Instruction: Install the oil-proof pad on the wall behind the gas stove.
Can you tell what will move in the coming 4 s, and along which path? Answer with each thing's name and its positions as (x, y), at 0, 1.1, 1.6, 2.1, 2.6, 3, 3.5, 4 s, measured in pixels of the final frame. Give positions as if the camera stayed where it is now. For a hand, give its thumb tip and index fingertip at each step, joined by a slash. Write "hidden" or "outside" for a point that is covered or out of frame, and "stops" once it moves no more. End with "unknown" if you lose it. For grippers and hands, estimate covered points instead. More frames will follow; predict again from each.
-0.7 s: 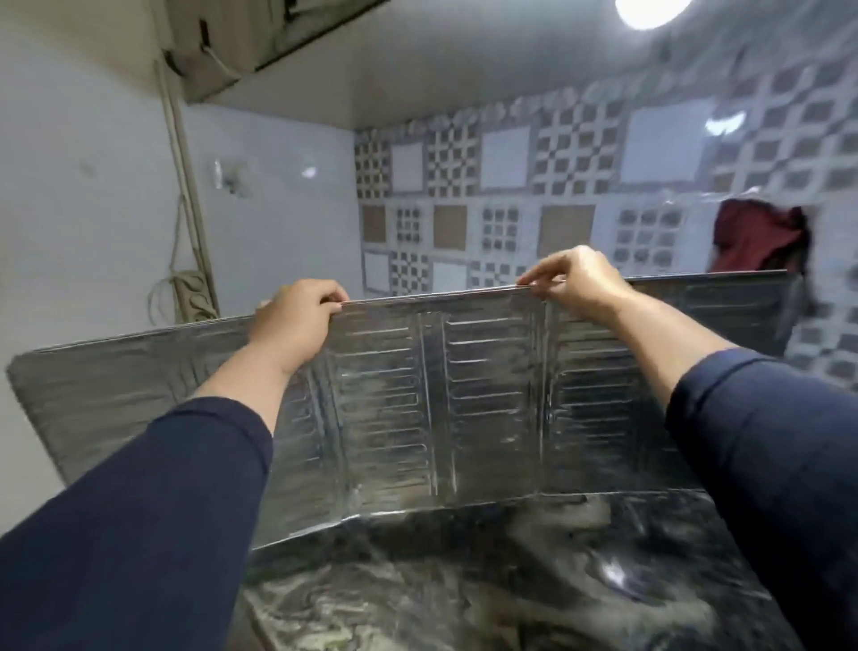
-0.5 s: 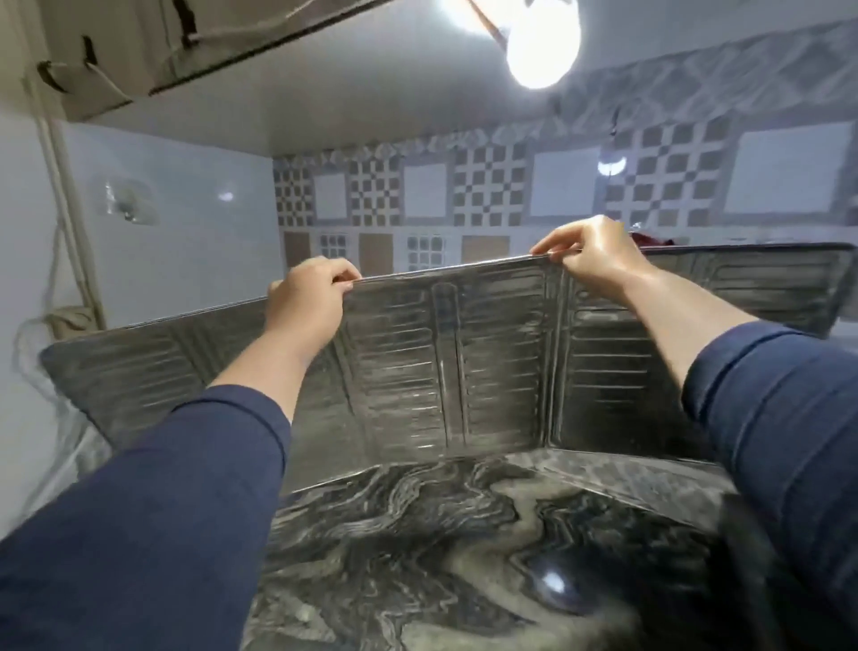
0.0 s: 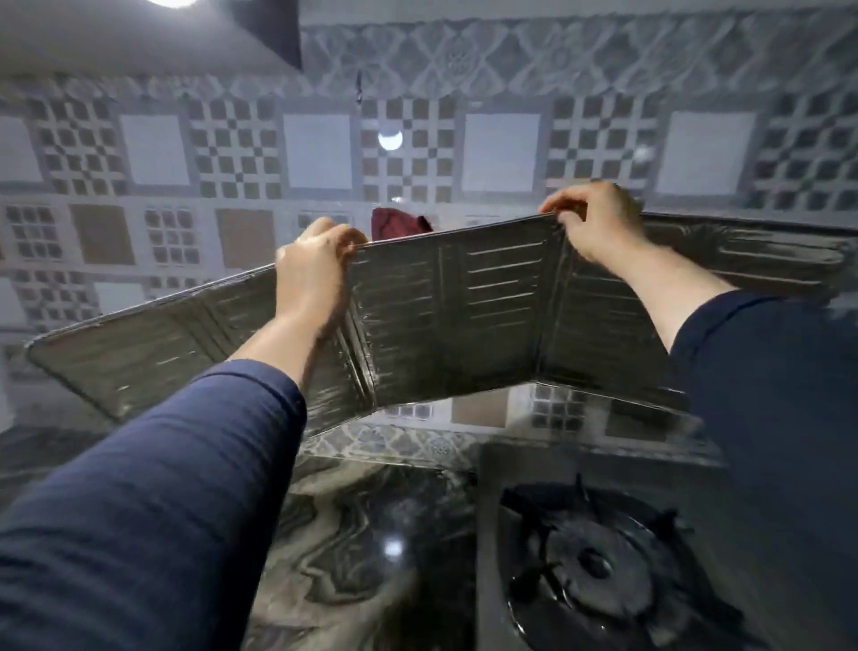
folding metal oil-proof splash guard: (453, 317) (571, 399) (565, 397) (564, 389) (558, 391) (545, 396) stops
left hand: (348, 249)/(359, 243) (504, 342)/(515, 335) (448, 346)/(456, 349) (466, 329)/(470, 319) (484, 342)/(480, 338) (478, 345)/(473, 344) (472, 344)/(470, 343) (478, 346)/(474, 337)
right hand: (562, 213)/(537, 211) (641, 343)/(624, 339) (533, 337)/(519, 337) (534, 320)/(516, 323) (530, 324)/(514, 323) (524, 334)/(508, 329) stops

